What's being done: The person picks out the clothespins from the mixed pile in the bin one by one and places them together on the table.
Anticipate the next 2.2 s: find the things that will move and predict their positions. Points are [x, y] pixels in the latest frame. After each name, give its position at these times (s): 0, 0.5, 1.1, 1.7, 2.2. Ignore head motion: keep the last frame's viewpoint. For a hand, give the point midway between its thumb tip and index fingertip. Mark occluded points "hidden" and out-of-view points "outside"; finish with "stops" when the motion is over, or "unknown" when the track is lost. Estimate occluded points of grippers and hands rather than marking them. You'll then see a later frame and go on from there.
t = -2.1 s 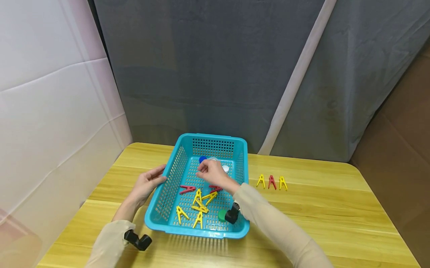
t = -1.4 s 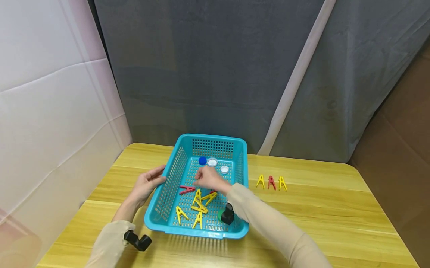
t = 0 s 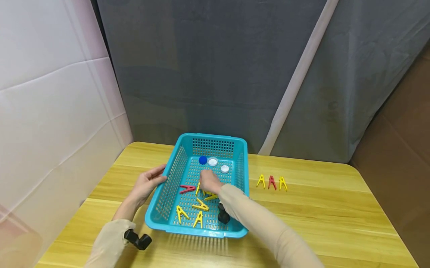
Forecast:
yellow clothespin: [199, 188] [198, 186] [198, 181] [196, 169] [203, 160]
right hand: [195, 183] [188, 190] [191, 185] [190, 172] [195, 163]

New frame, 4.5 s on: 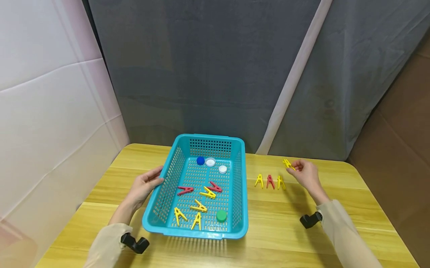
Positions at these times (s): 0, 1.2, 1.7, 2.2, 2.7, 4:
yellow clothespin: [288, 165] [292, 181] stops
right hand: [280, 167] [284, 185] [282, 185] [279, 172] [265, 163] [225, 156]

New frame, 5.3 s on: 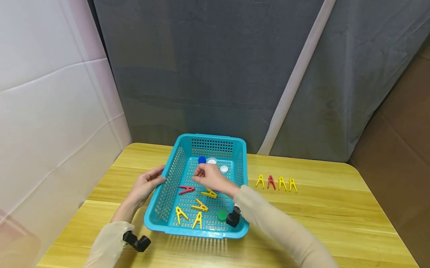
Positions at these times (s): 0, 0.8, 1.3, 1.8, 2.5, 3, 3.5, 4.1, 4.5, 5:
yellow clothespin: [181, 214] [181, 214] [179, 214] [179, 213] [180, 204] [180, 203] [181, 196] [184, 179] [190, 169] [204, 162]
right hand: [185, 178] [170, 201] [170, 212] [172, 215] [173, 209] [173, 208] [178, 201] [178, 185] [184, 176] [197, 168]

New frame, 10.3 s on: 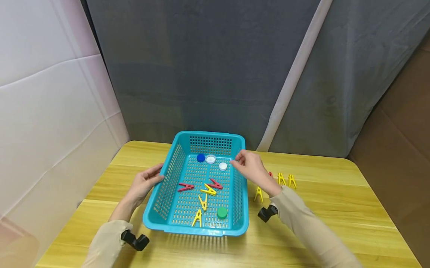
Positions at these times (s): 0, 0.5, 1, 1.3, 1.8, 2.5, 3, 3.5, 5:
red clothespin: [186, 187] [186, 187] [186, 187] [186, 187] [186, 187] [183, 187] [183, 189] [185, 191] [187, 172]
right hand: [224, 162] [207, 162] [191, 165] [183, 168] [175, 173] [173, 183] [177, 189] [179, 185] [181, 178]

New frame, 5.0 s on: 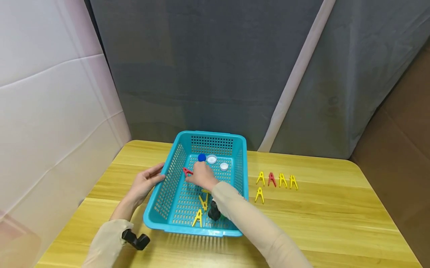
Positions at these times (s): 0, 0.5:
red clothespin: [188, 172] [195, 159]
right hand: [182, 178] [190, 167]

